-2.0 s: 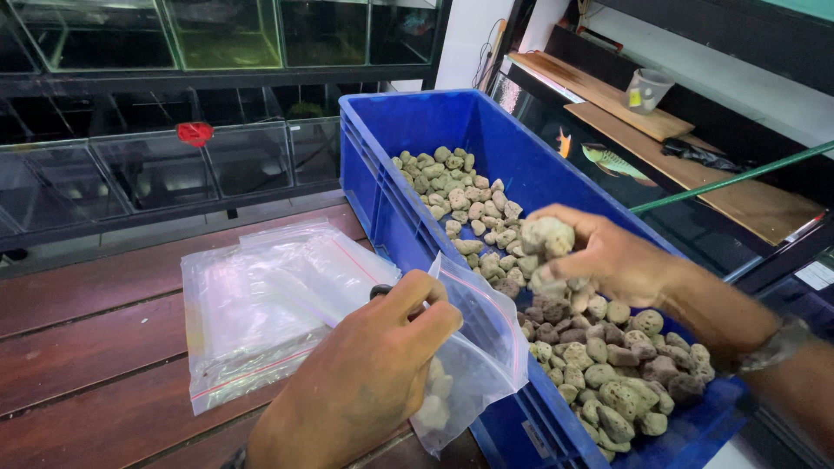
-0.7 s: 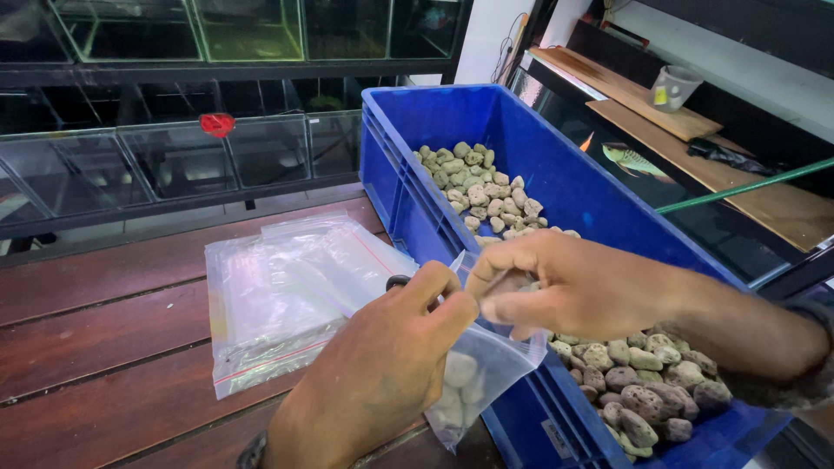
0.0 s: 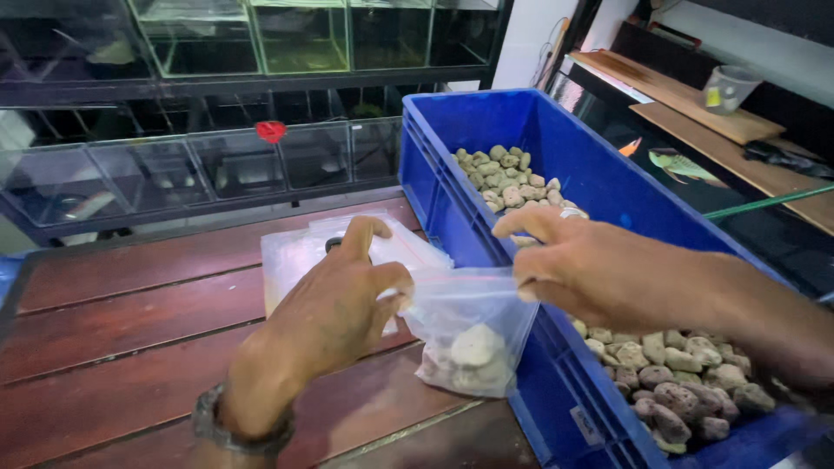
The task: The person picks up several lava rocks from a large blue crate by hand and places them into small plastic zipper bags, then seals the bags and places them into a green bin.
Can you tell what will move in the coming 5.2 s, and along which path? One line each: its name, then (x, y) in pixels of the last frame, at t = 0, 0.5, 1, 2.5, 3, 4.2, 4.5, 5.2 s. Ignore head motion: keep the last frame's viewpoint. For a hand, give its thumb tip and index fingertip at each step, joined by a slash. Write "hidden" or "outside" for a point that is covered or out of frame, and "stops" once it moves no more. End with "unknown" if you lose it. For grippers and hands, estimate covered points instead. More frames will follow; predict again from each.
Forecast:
clear zipper bag with lava rocks: (469, 328) (282, 339) (223, 329) (250, 349) (251, 343) (224, 367) (235, 359) (238, 360)
handful of lava rocks: (473, 354) (311, 353) (257, 348) (270, 363) (271, 365) (255, 378) (261, 373) (263, 374)
left hand: (395, 303)/(398, 312) (210, 291)/(210, 310) (295, 395)/(268, 321) (222, 294)/(234, 297) (235, 291)/(241, 290) (253, 285)/(251, 276) (228, 295)/(227, 291) (252, 290)/(252, 278)
right hand: (527, 295)/(533, 298) (373, 252)/(389, 255) (265, 252)/(259, 192) (298, 291)/(301, 277) (314, 266)/(311, 259) (245, 298)/(250, 302) (262, 287)/(262, 295) (266, 285)/(263, 290)

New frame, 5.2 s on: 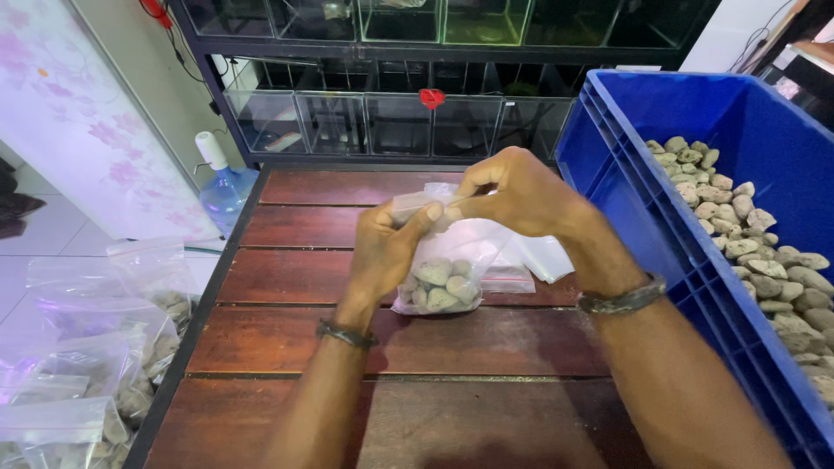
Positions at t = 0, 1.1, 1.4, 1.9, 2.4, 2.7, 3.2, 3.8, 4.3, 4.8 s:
clear zipper bag with lava rocks: (440, 259) (373, 265) (189, 328) outside outside (50, 458) (134, 335) stops
handful of lava rocks: (439, 284) (380, 287) (197, 375) outside outside outside hidden hidden hidden hidden
empty clear zipper bag: hidden hidden hidden hidden hidden hidden hidden (518, 234) (520, 233) (497, 258)
left hand: (442, 214)/(441, 206) (340, 261)/(344, 254) (155, 351)/(169, 334) outside outside outside (166, 394)/(170, 378) (517, 291)/(522, 259) (531, 261)/(527, 254) (483, 247)/(483, 253)
right hand: (461, 211)/(456, 215) (362, 206)/(372, 214) (140, 261)/(155, 268) outside (77, 432)/(86, 441) (37, 419)/(58, 402) (339, 249)/(343, 256) (567, 254)/(570, 252) (561, 234)/(564, 244) (522, 253)/(516, 248)

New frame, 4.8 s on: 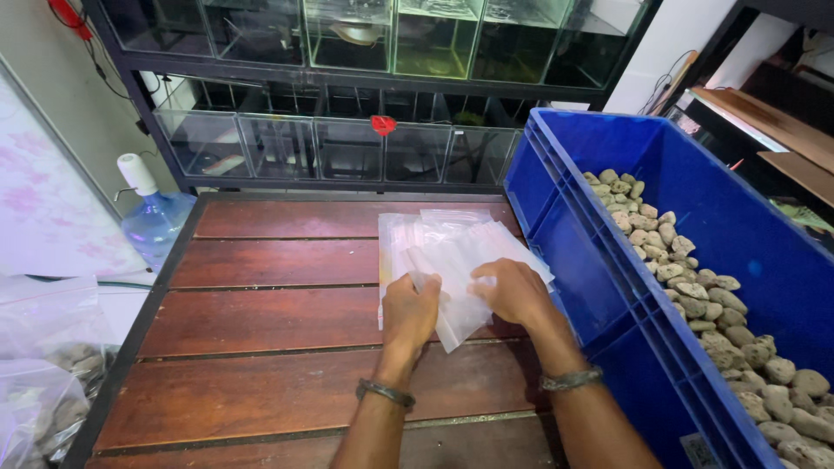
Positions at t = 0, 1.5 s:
empty clear zipper bag: (452, 289) (461, 333)
left hand: (438, 280)/(438, 285) (500, 330)/(502, 349)
right hand: (477, 282)/(471, 278) (505, 342)/(523, 375)

